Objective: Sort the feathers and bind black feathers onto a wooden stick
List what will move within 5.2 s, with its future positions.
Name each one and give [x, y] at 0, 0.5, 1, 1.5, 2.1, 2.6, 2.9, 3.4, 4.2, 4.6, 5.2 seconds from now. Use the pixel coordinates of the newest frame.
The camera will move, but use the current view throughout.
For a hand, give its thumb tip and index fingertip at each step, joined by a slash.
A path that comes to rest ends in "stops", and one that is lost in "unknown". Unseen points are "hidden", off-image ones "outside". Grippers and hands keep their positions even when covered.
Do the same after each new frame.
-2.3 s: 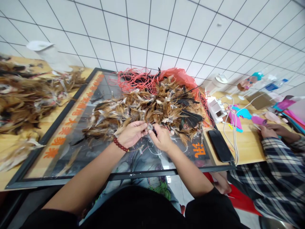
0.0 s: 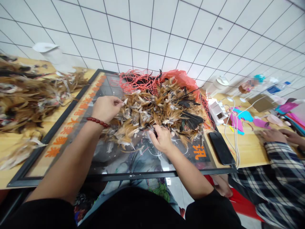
blue-handled thread snips: [153, 131] [158, 129] [157, 129] [148, 140] [150, 139] [159, 130] stops
small white feather: hidden [145, 118] [147, 124] [124, 102] hidden hidden hidden hidden hidden hidden hidden
golden brown feather bunch: hidden hidden hidden hidden [124, 89] [139, 105] [140, 116] [133, 112] [136, 116] [136, 119] [137, 119]
left hand: [124, 105]/[122, 106] [141, 114]/[140, 115] [148, 120]/[144, 121] [120, 101]/[121, 101] [123, 98]/[119, 95] [147, 115]/[142, 116] [148, 122]/[144, 123] [143, 115]/[140, 119] [145, 119]/[144, 118] [150, 124]/[147, 123] [149, 123]/[147, 123]
right hand: [149, 132]/[150, 130] [149, 129]/[153, 124] [151, 127]/[153, 131] [144, 139]/[143, 134] [144, 140]/[143, 130] [151, 128]/[153, 122] [151, 127]/[151, 125] [152, 127]/[153, 128] [151, 128]/[152, 131] [151, 129]/[153, 133] [151, 128]/[151, 129]

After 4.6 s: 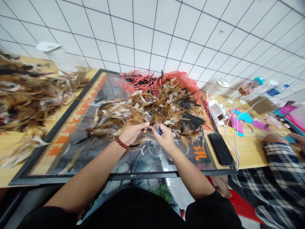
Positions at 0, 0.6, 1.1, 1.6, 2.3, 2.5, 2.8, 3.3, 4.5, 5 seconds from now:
right hand: [153, 129]/[154, 133] [152, 128]/[152, 129] [153, 128]/[153, 130] [154, 128]/[153, 129] [151, 129]/[151, 127] [151, 130]/[149, 129] [151, 129]/[150, 131] [155, 127]/[153, 130] [153, 128]/[155, 134] [154, 128]/[154, 134]

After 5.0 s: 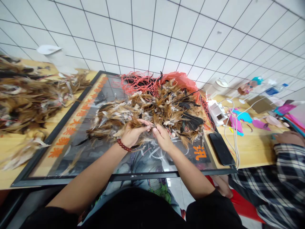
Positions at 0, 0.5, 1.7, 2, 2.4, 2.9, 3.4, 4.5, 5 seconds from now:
blue-handled thread snips: hidden hidden [154, 130] [154, 131] [158, 131] [159, 130] [163, 128] [171, 126] [182, 123]
golden brown feather bunch: [136, 122] [136, 122] [136, 122] [137, 122] [138, 120] [140, 119] [149, 116] [161, 112] [172, 105]
left hand: [151, 127]/[149, 125] [151, 127]/[149, 125] [150, 126]/[148, 123] [151, 125]/[149, 123] [150, 124]/[148, 120] [151, 125]/[147, 125] [144, 118]/[139, 115] [149, 179]/[154, 169] unknown
right hand: [154, 128]/[154, 135] [153, 129]/[155, 136] [151, 131]/[154, 135] [149, 132]/[152, 135] [152, 130]/[153, 129] [153, 128]/[153, 128] [158, 125]/[157, 128] [167, 121]/[165, 123] [177, 116]/[175, 119]

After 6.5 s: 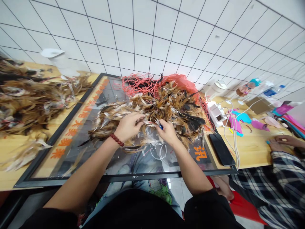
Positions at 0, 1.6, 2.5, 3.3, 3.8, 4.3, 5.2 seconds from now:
blue-handled thread snips: [160, 125] [165, 123] [157, 130] [162, 124] [168, 122] [167, 124] [161, 127]
dark brown feather bunch: [149, 118] [150, 115] [148, 120] [136, 116] [137, 118] [140, 119] [145, 119]
right hand: [156, 125]/[157, 127] [163, 124]/[163, 114] [150, 128]/[154, 134] [160, 125]/[158, 122] [162, 119]/[162, 120] [160, 121]/[160, 121] [154, 125]/[152, 124]

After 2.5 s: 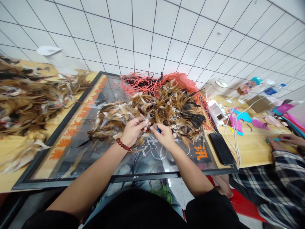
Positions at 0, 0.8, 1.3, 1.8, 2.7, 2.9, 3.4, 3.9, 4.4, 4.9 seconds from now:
blue-handled thread snips: [158, 129] [162, 124] [169, 122] [167, 124] [161, 127] hidden hidden hidden hidden hidden
dark brown feather bunch: [148, 120] [137, 116] [137, 118] [140, 118] [145, 119] [141, 118] [143, 121] stops
left hand: [150, 123]/[148, 123] [141, 115]/[138, 117] [144, 121]/[140, 122] unknown
right hand: [151, 127]/[155, 134] [160, 125]/[158, 121] [163, 119]/[162, 120] [161, 120]/[160, 120] [154, 124]/[153, 124] [154, 125]/[151, 128] [150, 129]/[152, 136] [148, 132]/[151, 136] stops

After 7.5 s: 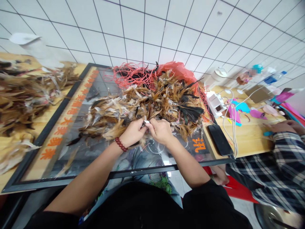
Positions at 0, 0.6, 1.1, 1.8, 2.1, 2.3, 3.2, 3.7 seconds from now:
blue-handled thread snips: [148, 122] [153, 118] [155, 120] [163, 117] [163, 122] [162, 123] [148, 123] [149, 121]
dark brown feather bunch: [140, 113] [111, 102] [117, 103] [124, 104] [136, 110] [138, 113] [136, 107] [136, 109]
left hand: [146, 126]/[148, 127] [127, 104]/[124, 106] unknown
right hand: [146, 124]/[150, 126] [149, 121]/[153, 121] [153, 121]/[152, 115] [156, 114]/[156, 117] [157, 112]/[159, 117] [156, 113]/[157, 119] [145, 125]/[146, 120] [147, 124]/[147, 119]

